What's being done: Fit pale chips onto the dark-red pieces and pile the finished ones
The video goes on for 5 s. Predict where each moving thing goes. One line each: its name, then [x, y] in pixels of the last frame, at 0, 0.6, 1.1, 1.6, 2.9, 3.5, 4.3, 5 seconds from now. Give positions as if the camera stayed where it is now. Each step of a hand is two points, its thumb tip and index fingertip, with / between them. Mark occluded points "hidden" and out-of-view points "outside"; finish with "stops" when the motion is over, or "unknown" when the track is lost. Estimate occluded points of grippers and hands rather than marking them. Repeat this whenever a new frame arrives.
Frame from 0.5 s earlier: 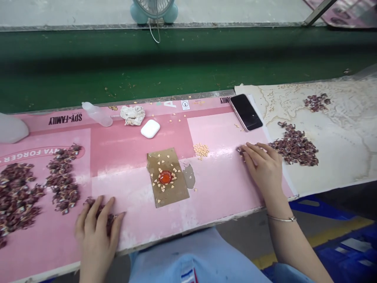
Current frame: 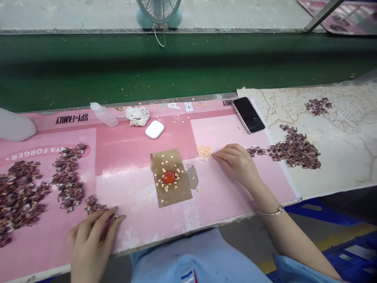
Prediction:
dark-red piece: [114, 217] [117, 215] [134, 216] [160, 217] [146, 207] [145, 206] [146, 206] [147, 208]
pale chip: hidden hidden hidden [164, 220] [174, 177] [177, 182] hidden hidden
left hand: [116, 216]/[115, 209] [118, 221]/[117, 216] [155, 216]/[162, 218] [163, 216]/[165, 223] [148, 208]/[149, 207] [147, 206]/[150, 206] [147, 207]/[149, 207] [149, 209]/[155, 205]
right hand: [216, 157]/[212, 158] [217, 165]/[214, 168] [194, 191]/[190, 197] [170, 217]/[159, 219] [182, 176]/[179, 181] [184, 181]/[178, 188] [208, 170]/[205, 173] [212, 155]/[210, 160]

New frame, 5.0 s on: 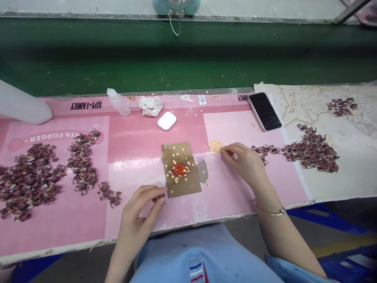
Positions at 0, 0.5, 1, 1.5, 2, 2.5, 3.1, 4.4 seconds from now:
dark-red piece: [159, 197] [169, 200] [167, 201] [163, 193] [163, 193] [168, 194] [167, 194] [170, 189]
pale chip: hidden [177, 194] [175, 193] [186, 169] [184, 174] [185, 185] [185, 169] [172, 187]
left hand: [161, 198]/[166, 194] [173, 194]/[179, 199] [170, 193]/[176, 200] [166, 189]/[172, 190] [165, 189]/[170, 190] [168, 195]/[168, 192] [166, 196]/[167, 196] [165, 197]/[172, 194]
right hand: [224, 150]/[221, 155] [181, 197]/[173, 196] [180, 191]/[177, 197] [191, 167]/[188, 173] [189, 174]/[186, 179] [189, 182]/[187, 189] [191, 169]/[186, 174] [178, 182]/[174, 191]

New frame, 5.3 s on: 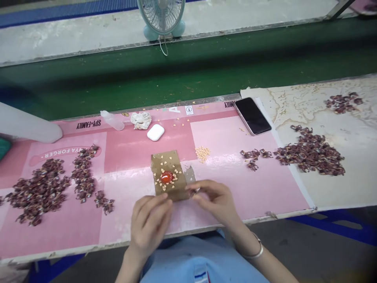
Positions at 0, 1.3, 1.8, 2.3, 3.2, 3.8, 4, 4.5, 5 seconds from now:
dark-red piece: [195, 189] [244, 160] stops
dark-red piece: [108, 206] [105, 202] [155, 209] [153, 210] [131, 194] [132, 196] [138, 200] [139, 203] [138, 219]
pale chip: hidden hidden hidden [156, 210] [169, 177] [157, 185] [141, 196] [141, 202] [146, 210]
left hand: [158, 203]/[164, 203] [110, 200]/[108, 194] [152, 209]/[160, 212] [158, 208]/[159, 213] [134, 197]/[129, 190] [134, 197]/[129, 196] [139, 201]/[133, 198] [144, 205]/[143, 203] [137, 207]/[144, 213]
right hand: [195, 195]/[189, 188] [218, 157]/[214, 160] [163, 214]/[158, 228] [164, 209]/[159, 218] [174, 181]/[168, 181] [164, 186]/[158, 189] [149, 194]/[143, 198] [147, 202]/[149, 208] [152, 212]/[155, 217]

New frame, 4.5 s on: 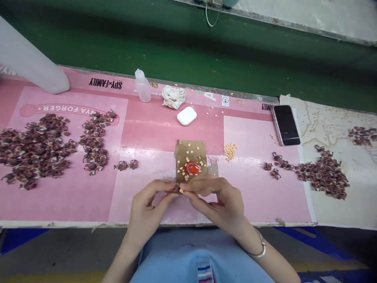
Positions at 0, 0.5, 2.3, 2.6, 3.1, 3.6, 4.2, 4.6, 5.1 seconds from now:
dark-red piece: [175, 189] [176, 208] [276, 165] hidden hidden hidden hidden hidden hidden
pale chip: [181, 190] [188, 200] hidden hidden hidden hidden hidden hidden hidden
left hand: [172, 191]/[175, 190] [177, 195]/[176, 201] unknown
right hand: [187, 191]/[197, 200] [193, 203]/[209, 212] [267, 162]/[263, 160] [239, 106]/[231, 100] [231, 97]/[222, 95] [220, 106]/[208, 104] [205, 117]/[199, 115] [225, 123]/[221, 119] [201, 103]/[196, 100]

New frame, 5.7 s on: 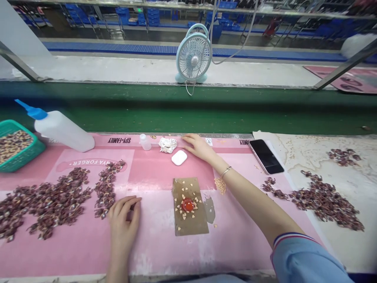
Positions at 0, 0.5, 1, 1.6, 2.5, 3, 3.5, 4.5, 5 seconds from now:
dark-red piece: hidden hidden hidden hidden hidden [127, 207] [148, 221] [185, 234] [180, 233]
left hand: [137, 203]/[140, 201] [137, 204]/[140, 201] [136, 203]/[140, 200] [136, 204]/[140, 201] [134, 210]/[131, 203] [127, 211]/[128, 208] [152, 218]/[153, 211] [189, 228]/[194, 235] [187, 223]/[190, 231]
right hand: [183, 145]/[179, 140] [190, 145]/[185, 147] [182, 136]/[176, 136] [173, 133]/[168, 136] [208, 149]/[198, 149] [241, 188]/[233, 182] [230, 181]/[227, 182] [199, 229]/[207, 245] [193, 224]/[188, 227]

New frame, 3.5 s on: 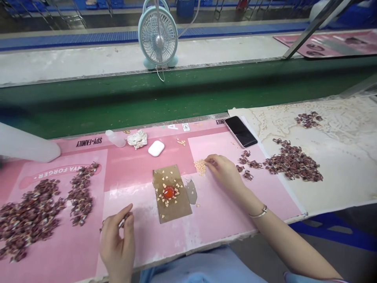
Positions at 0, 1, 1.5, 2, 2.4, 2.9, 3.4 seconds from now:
dark-red piece: [124, 219] [161, 222] [157, 222] [145, 211] [139, 211] [145, 224] [148, 222]
pale chip: hidden [168, 215] [164, 212] [173, 192] [173, 192] [154, 214] [152, 220]
left hand: [128, 215]/[130, 208] [165, 215]/[170, 221] [162, 212]/[167, 218] [145, 213]/[150, 204] [140, 213]/[144, 203] [140, 218]/[149, 209] [147, 217]/[154, 208]
right hand: [208, 162]/[206, 163] [173, 215]/[179, 227] [167, 211]/[161, 215] [178, 191]/[172, 195] [178, 192]/[171, 196] [158, 210]/[155, 218] [155, 216]/[152, 223]

